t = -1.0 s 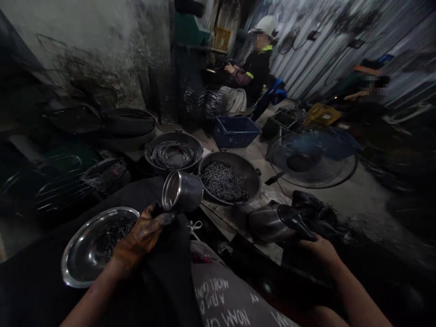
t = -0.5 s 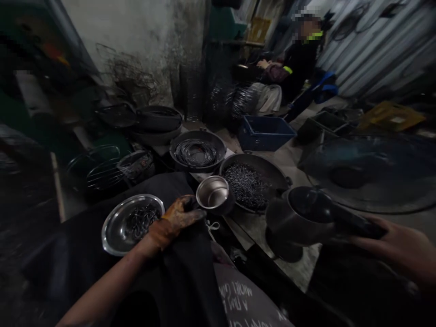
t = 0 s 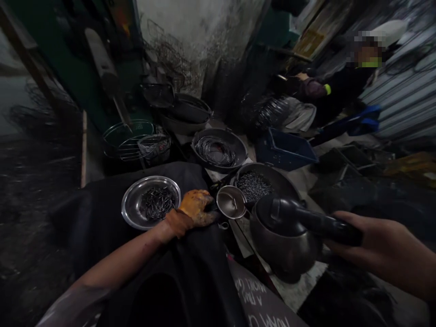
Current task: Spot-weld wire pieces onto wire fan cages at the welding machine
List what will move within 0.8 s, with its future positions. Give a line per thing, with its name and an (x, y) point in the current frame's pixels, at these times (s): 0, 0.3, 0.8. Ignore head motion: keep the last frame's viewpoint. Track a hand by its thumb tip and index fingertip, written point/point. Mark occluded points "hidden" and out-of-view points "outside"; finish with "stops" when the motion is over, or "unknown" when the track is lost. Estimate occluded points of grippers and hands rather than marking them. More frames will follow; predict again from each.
steel kettle with black handle: (297, 239) (287, 235) (287, 233)

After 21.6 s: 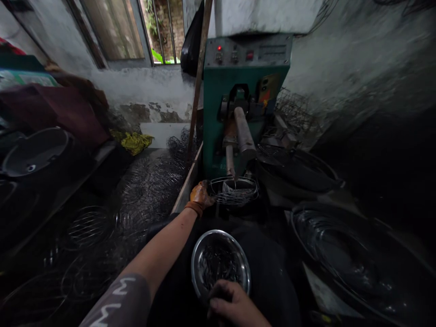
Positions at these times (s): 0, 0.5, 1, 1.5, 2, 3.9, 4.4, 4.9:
round wire fan cage: (233, 190) (232, 191) (232, 191) (232, 190) (224, 198) hidden hidden hidden
left hand: (216, 198)/(208, 184) (216, 197)/(209, 184) (215, 197)/(208, 180) (213, 196)/(208, 181) (207, 194)/(210, 177) unknown
right hand: (208, 306)/(209, 303) (224, 266)/(220, 267) (223, 277)/(215, 274) (226, 282)/(216, 276) (265, 232)/(261, 229) (224, 205)/(224, 210) (224, 220)/(224, 222) (218, 295)/(210, 293)

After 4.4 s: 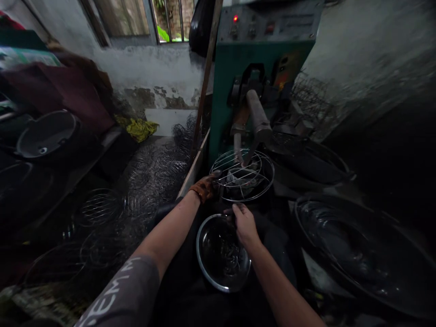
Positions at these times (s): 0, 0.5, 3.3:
right hand: (230, 205)/(229, 208) (221, 270)/(214, 268) (237, 186)/(235, 186)

